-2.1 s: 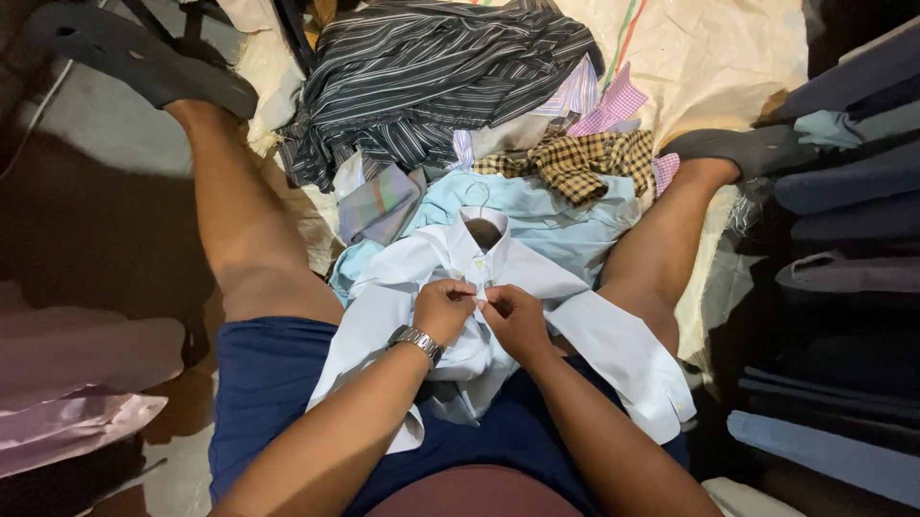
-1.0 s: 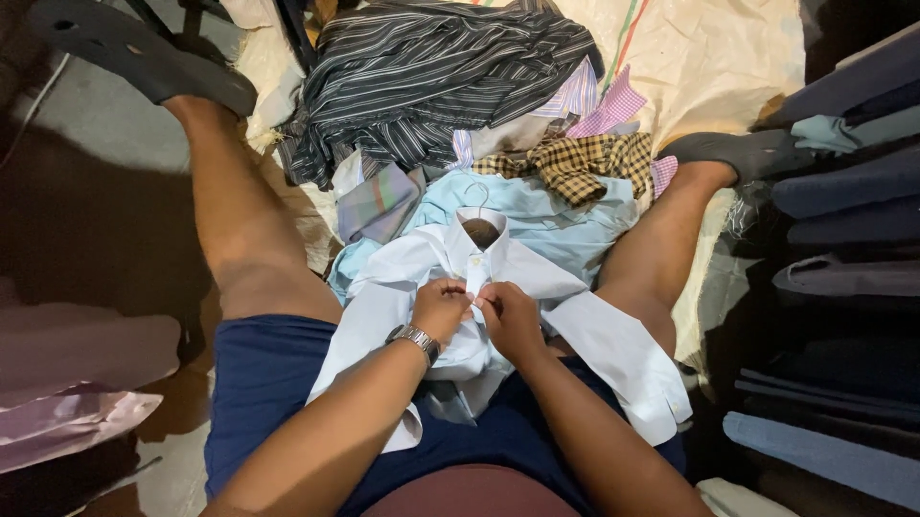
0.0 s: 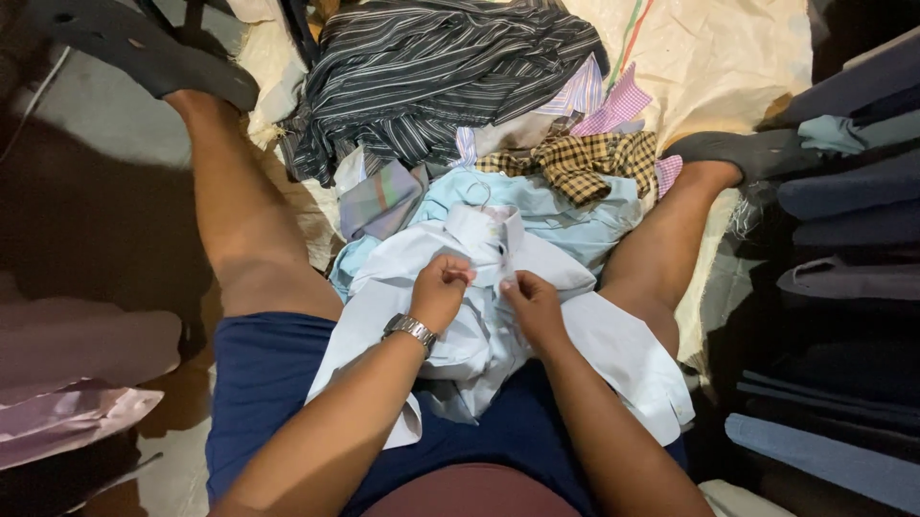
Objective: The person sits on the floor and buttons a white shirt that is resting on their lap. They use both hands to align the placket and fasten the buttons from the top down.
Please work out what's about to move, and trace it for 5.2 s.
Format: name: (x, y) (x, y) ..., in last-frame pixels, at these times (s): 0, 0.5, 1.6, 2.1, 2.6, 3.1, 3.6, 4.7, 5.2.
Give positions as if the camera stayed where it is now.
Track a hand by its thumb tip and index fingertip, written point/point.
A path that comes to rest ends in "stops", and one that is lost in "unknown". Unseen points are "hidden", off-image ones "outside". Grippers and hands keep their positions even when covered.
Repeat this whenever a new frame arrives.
left hand: (464, 283)/(470, 270) (474, 279)/(478, 269) (461, 281)/(464, 279) (475, 269)/(476, 279) (471, 298)/(480, 291) (480, 312)/(482, 305) (477, 309)/(486, 303) (473, 306)/(466, 302) (477, 303)/(466, 299)
right hand: (504, 285)/(500, 284) (508, 289)/(502, 276) (507, 298)/(510, 297) (515, 290)/(514, 295) (508, 295)/(505, 303) (495, 303)/(498, 312) (492, 304)/(499, 317) (486, 308)/(488, 304) (484, 304)/(482, 302)

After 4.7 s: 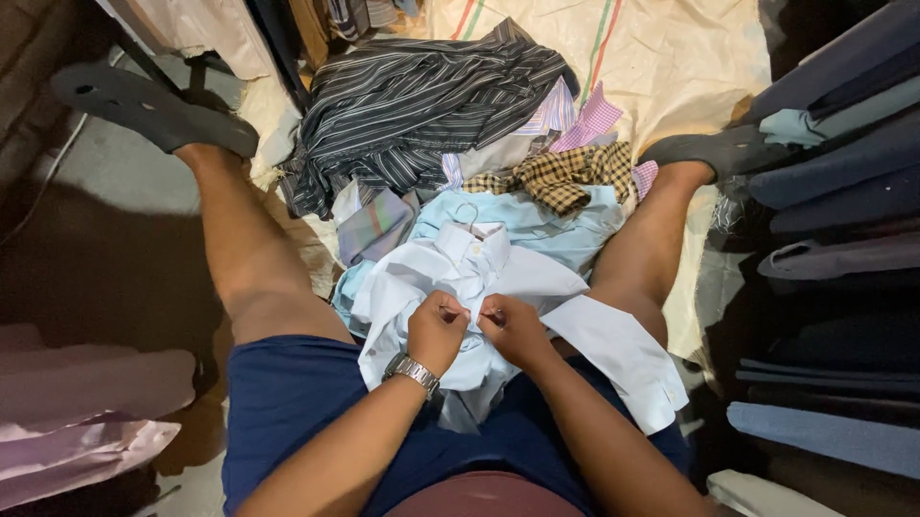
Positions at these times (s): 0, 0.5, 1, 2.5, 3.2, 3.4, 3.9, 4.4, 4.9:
left hand: (465, 316)/(458, 314) (468, 314)/(458, 311) (466, 311)/(453, 302) (439, 285)/(434, 285) (465, 312)/(465, 311) (459, 326)/(455, 331) (481, 382)/(484, 379) (473, 362)/(475, 348) (470, 326)/(464, 316)
right hand: (479, 318)/(480, 315) (476, 315)/(474, 313) (473, 307)/(469, 309) (507, 285)/(506, 283) (492, 301)/(504, 281) (492, 306)/(497, 286) (481, 326)/(489, 312) (494, 327)/(491, 300) (485, 316)/(488, 293)

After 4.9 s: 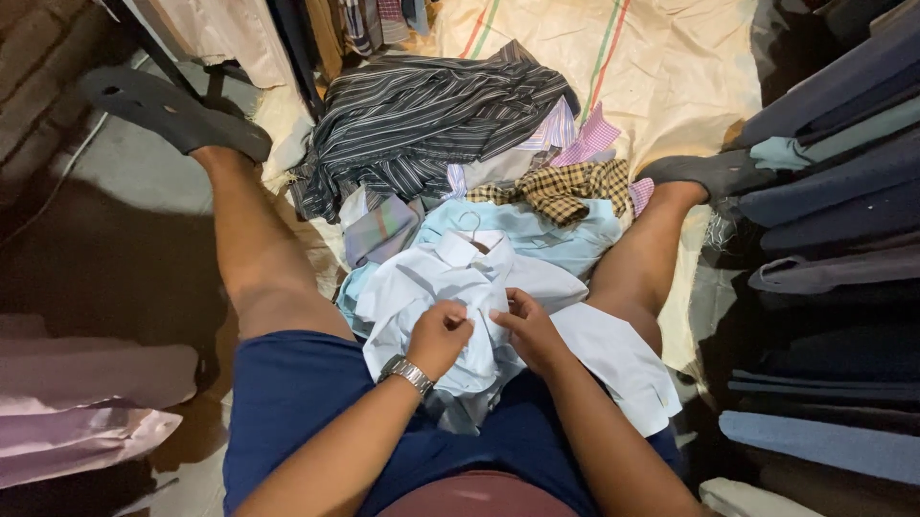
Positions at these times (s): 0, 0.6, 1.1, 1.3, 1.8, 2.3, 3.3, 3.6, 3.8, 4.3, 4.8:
right hand: (485, 317)/(489, 295) (508, 303)/(506, 296) (484, 318)/(486, 304) (484, 320)/(487, 301) (482, 319)/(491, 302) (478, 316)/(487, 302) (489, 322)/(500, 298) (489, 326)/(498, 305) (487, 324)/(494, 306) (478, 324)/(482, 317) (480, 320)/(485, 308)

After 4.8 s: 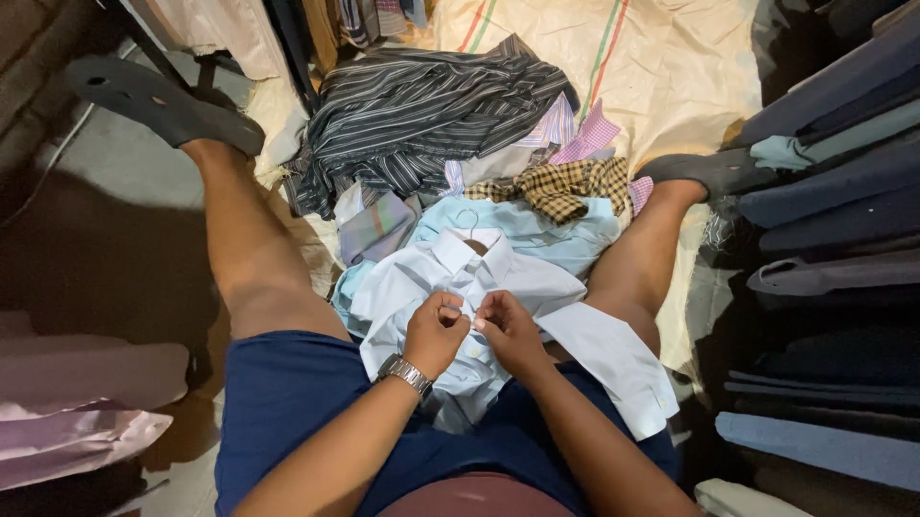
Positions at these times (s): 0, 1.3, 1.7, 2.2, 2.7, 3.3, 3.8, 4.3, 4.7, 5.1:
left hand: (464, 321)/(460, 311) (463, 321)/(461, 309) (465, 322)/(465, 298) (469, 323)/(467, 300) (475, 318)/(467, 294) (463, 299)/(459, 284) (480, 324)/(468, 318) (483, 325)/(471, 321) (439, 300)/(442, 296) (432, 290)/(439, 279)
right hand: (477, 322)/(483, 310) (474, 322)/(473, 317) (478, 322)/(478, 315) (481, 317)/(476, 312) (484, 317)/(484, 315) (476, 329)/(480, 317) (499, 298)/(490, 298) (477, 316)/(479, 291) (492, 318)/(493, 298) (481, 331)/(480, 325)

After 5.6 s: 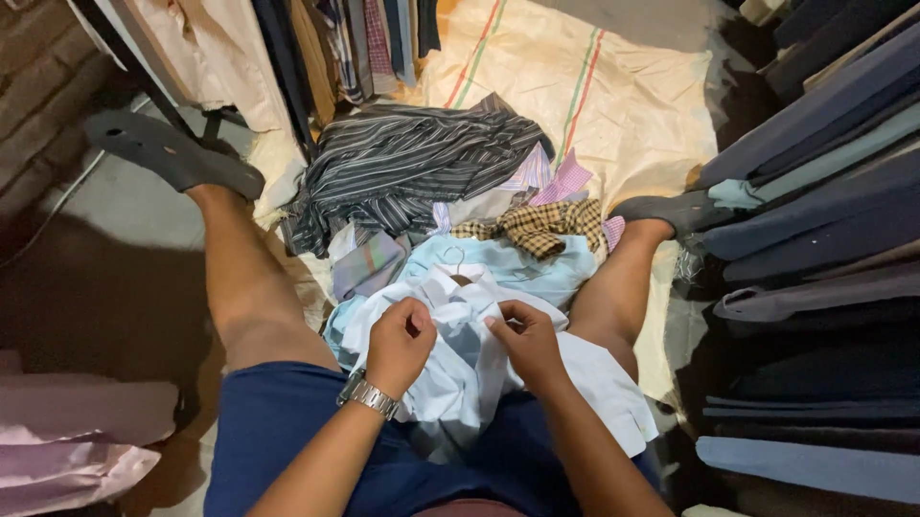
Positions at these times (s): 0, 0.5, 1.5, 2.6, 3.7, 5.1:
left hand: (429, 326)/(426, 326) (443, 349)/(439, 349) (441, 351)/(447, 343) (443, 355)/(446, 348) (444, 347)/(438, 338) (449, 328)/(445, 312)
right hand: (487, 321)/(486, 317) (462, 355)/(469, 346) (469, 348)/(472, 337) (462, 355)/(456, 342) (456, 349)/(454, 343) (447, 365)/(459, 340)

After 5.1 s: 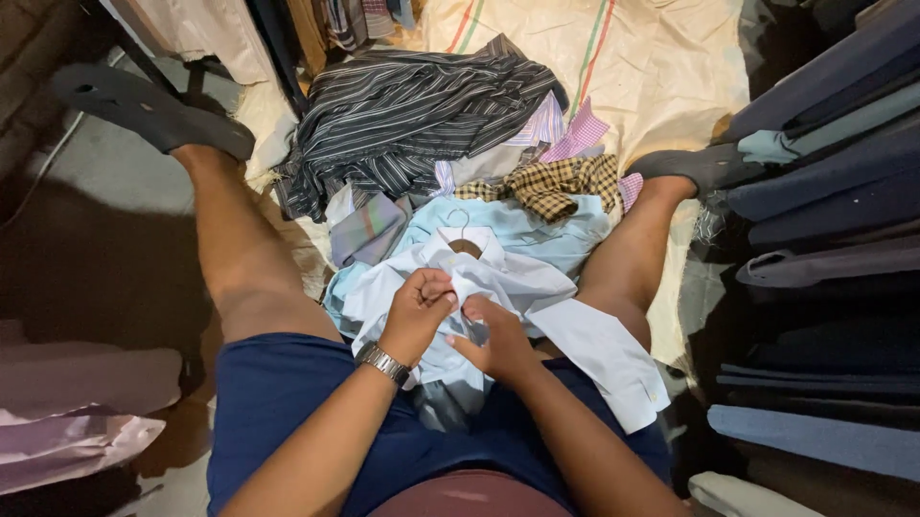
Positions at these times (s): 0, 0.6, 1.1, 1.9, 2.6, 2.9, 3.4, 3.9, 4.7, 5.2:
left hand: (452, 296)/(448, 280) (477, 332)/(466, 317) (445, 304)/(453, 305) (434, 297)/(443, 300) (455, 306)/(458, 304) (457, 310)/(457, 310) (441, 304)/(436, 305) (457, 317)/(461, 311) stops
right hand: (451, 335)/(463, 309) (479, 298)/(480, 296) (503, 296)/(506, 287) (472, 312)/(470, 314) (471, 316)/(471, 309) (471, 321)/(470, 308) (482, 317)/(490, 320) (469, 315)/(475, 322) stops

